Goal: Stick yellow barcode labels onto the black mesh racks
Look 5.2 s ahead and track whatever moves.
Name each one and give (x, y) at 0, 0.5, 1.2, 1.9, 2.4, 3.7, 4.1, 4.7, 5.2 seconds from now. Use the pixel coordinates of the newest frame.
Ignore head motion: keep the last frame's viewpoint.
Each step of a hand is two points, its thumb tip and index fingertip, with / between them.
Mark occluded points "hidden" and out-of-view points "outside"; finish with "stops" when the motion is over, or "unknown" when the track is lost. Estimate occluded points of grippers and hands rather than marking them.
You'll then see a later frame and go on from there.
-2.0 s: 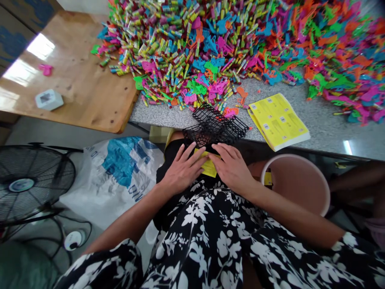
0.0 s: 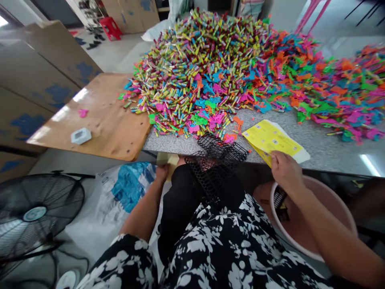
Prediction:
yellow label backing sheet: (272, 140) (270, 136) (232, 144) (232, 142) (231, 147) (222, 155) (221, 158) (192, 131) (197, 132)
yellow barcode label: hidden hidden hidden hidden hidden hidden hidden (272, 146) (209, 174)
right hand: (273, 157)/(268, 153) (276, 149)/(271, 150) (236, 179)/(234, 175) (256, 144)/(273, 130) (251, 142)/(238, 138) (243, 152)/(234, 147) (245, 147)/(237, 150) (272, 154)/(268, 154) (219, 187)/(212, 183)

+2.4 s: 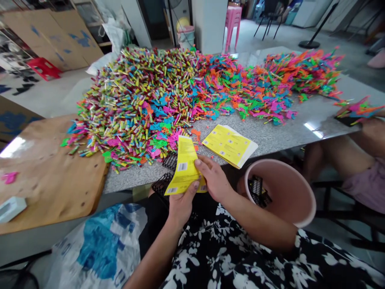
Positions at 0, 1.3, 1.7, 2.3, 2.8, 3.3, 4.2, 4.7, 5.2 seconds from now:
yellow label backing sheet: (185, 169) (178, 180) (178, 182) (152, 160) (158, 159) stops
yellow barcode label: hidden hidden hidden (217, 156) (176, 200) (172, 200) (175, 198) stops
left hand: (197, 182)/(190, 168) (183, 176)/(180, 166) (183, 181)/(181, 168) (145, 161)/(139, 158) (156, 193)/(160, 192) (153, 196)/(164, 195) (165, 195)/(167, 195) (166, 196)/(168, 196) (168, 196)/(169, 195)
right hand: (195, 161)/(189, 157) (191, 172)/(187, 168) (194, 166)/(192, 169) (219, 163)/(218, 164) (188, 209)/(180, 209) (190, 208)/(179, 208) (188, 207)/(181, 206) (189, 206)/(184, 204) (187, 206)/(184, 205)

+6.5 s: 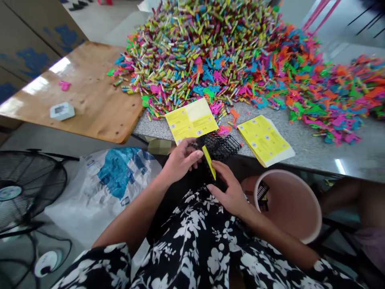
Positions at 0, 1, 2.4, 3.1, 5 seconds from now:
yellow label backing sheet: (191, 120) (191, 120) (191, 120) (191, 116) (177, 117)
yellow barcode label: (209, 162) (222, 156) (314, 206) hidden hidden
black mesh rack: (205, 165) (228, 163) (305, 209) hidden hidden
left hand: (202, 150)/(198, 143) (217, 149)/(215, 140) (174, 138)/(162, 131) (188, 122)/(173, 101) (159, 117)/(154, 108)
right hand: (210, 185)/(211, 165) (222, 183)/(225, 163) (291, 202)/(317, 200) (212, 115)/(207, 106) (212, 163)/(207, 162)

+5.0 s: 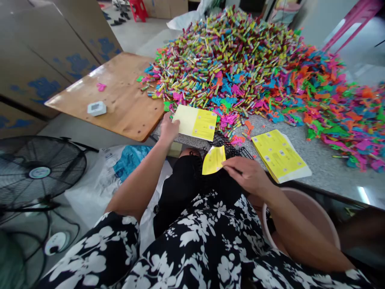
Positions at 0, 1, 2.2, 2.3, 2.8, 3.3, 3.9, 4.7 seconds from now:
yellow barcode label: (214, 160) (226, 159) (187, 167) (187, 167) (188, 166) (189, 166) (190, 166) (185, 161)
black mesh rack: (199, 170) (200, 168) (187, 165) (187, 165) (188, 165) (189, 166) (189, 163) (185, 162)
left hand: (179, 121)/(175, 112) (193, 156)/(194, 146) (182, 142)/(196, 141) (181, 141)/(197, 142) (185, 146)/(197, 143) (182, 144)/(197, 144) (179, 140)/(196, 143) (169, 138)/(187, 137)
right hand: (226, 169)/(221, 168) (238, 169)/(234, 166) (198, 175)/(192, 173) (198, 174)/(192, 172) (198, 174)/(193, 173) (200, 174)/(195, 173) (194, 176)/(194, 173) (179, 202)/(177, 176)

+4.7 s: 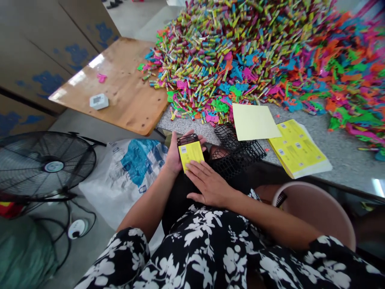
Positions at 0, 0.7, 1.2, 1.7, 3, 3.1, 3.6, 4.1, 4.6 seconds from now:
yellow label backing sheet: (255, 122) (255, 122) (260, 120) (272, 121) (267, 127) (271, 126) (237, 138) (249, 168) (245, 172)
yellow barcode label: (191, 155) (215, 151) (344, 224) hidden hidden hidden hidden hidden hidden
black mesh rack: (192, 157) (210, 155) (334, 227) (295, 212) stops
left hand: (174, 131)/(193, 130) (194, 121)/(213, 122) (254, 121)/(242, 103) (267, 144)/(269, 125) (224, 99)/(225, 105) (230, 114)/(237, 125) (235, 139)/(233, 128) (247, 157)/(241, 160) (250, 158)/(248, 159)
right hand: (187, 198)/(184, 171) (226, 181)/(232, 159) (341, 233)/(354, 235) (287, 151)/(290, 140) (282, 135)/(274, 134) (277, 139)/(270, 134) (253, 151)/(248, 150) (248, 151)/(248, 143) (263, 151)/(256, 147)

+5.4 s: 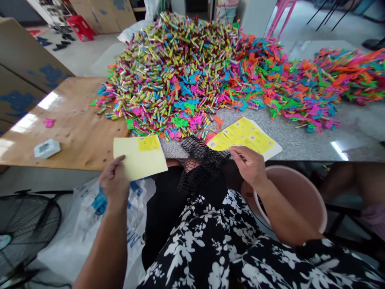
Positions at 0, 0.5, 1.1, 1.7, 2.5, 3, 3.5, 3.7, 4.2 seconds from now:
yellow label backing sheet: (140, 157) (149, 149) (150, 149) (146, 152) stops
yellow barcode label: (220, 143) (196, 145) (197, 144) (198, 146) (198, 150) (198, 150) (199, 152) (200, 155) (201, 150)
left hand: (120, 163)/(123, 158) (147, 157)/(144, 152) (153, 157)/(146, 149) (185, 145)/(185, 146) (188, 147)/(186, 147) stops
right hand: (231, 153)/(228, 150) (203, 156)/(200, 153) (208, 148)/(206, 150) (206, 157)/(202, 154) (206, 160)/(202, 157) (206, 160)/(202, 158) (206, 163)/(202, 161) (204, 165)/(203, 164) (187, 170)/(188, 150)

